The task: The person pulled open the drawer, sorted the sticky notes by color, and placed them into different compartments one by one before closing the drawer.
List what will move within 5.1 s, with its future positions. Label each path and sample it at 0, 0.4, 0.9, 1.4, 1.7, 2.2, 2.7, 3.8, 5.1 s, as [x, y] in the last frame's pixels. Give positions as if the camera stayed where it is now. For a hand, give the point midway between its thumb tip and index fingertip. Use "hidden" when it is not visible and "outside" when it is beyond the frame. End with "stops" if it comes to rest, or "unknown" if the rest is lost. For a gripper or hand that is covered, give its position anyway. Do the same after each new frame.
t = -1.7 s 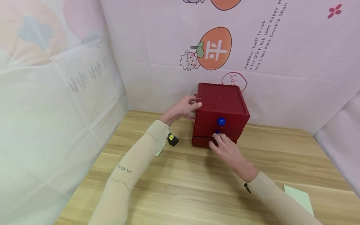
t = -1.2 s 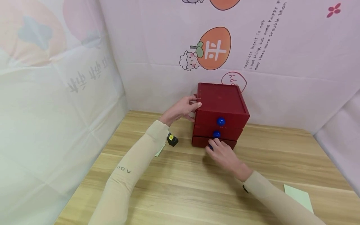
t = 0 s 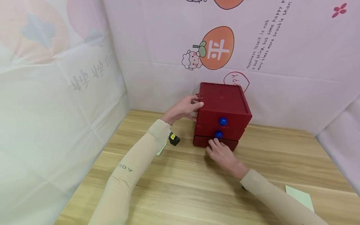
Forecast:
red drawer with blue knob: [215, 142] [216, 142] [216, 143] [216, 146] [216, 147] [217, 153] [216, 157] stops
right hand: [216, 149] [217, 151] [216, 152] [214, 154] [215, 157] [217, 167] [216, 174] [236, 162] [293, 188]

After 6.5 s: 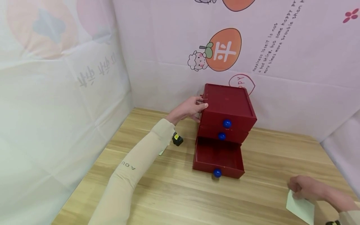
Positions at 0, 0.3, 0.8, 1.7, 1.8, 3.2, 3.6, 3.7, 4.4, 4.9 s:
pale green sticky note: [301, 207] [302, 208] [302, 207] [291, 174] [288, 172] [242, 153] [233, 155] [232, 155] [230, 157] [225, 160]
right hand: [297, 194] [298, 194] [299, 194] [293, 165] [291, 162] [249, 147] [240, 149] [239, 149] [237, 149] [240, 146]

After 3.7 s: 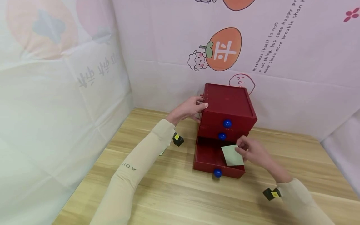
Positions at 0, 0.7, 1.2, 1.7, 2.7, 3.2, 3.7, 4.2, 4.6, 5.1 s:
pale green sticky note: [232, 155] [230, 157] [226, 160] stops
left hand: [209, 102] [209, 102] [209, 102] [209, 102] [192, 114] [175, 132] [169, 140] [167, 142] stops
right hand: [239, 149] [237, 149] [241, 146] [251, 141] [256, 107] [253, 105] stops

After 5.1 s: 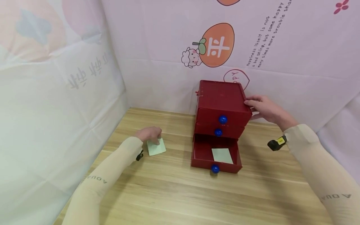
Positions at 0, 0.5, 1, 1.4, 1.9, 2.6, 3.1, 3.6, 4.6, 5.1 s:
pale green sticky note: [156, 146] [156, 146] [160, 146] [169, 141] [183, 138] [210, 146] [216, 148] [211, 154] [207, 152] [203, 151]
left hand: [162, 141] [162, 140] [165, 137] [173, 133] [185, 131] [209, 138] [214, 145] [212, 154] [220, 161] [220, 175]

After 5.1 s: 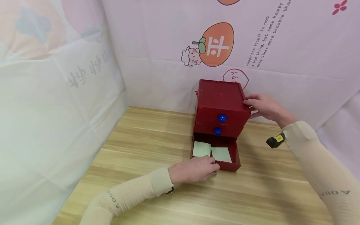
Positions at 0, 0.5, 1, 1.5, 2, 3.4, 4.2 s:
red drawer with blue knob: [215, 154] [215, 154] [215, 154] [215, 154] [215, 153] [214, 143] hidden
left hand: [219, 173] [222, 177] [222, 176] [221, 174] [221, 172] [221, 154] unknown

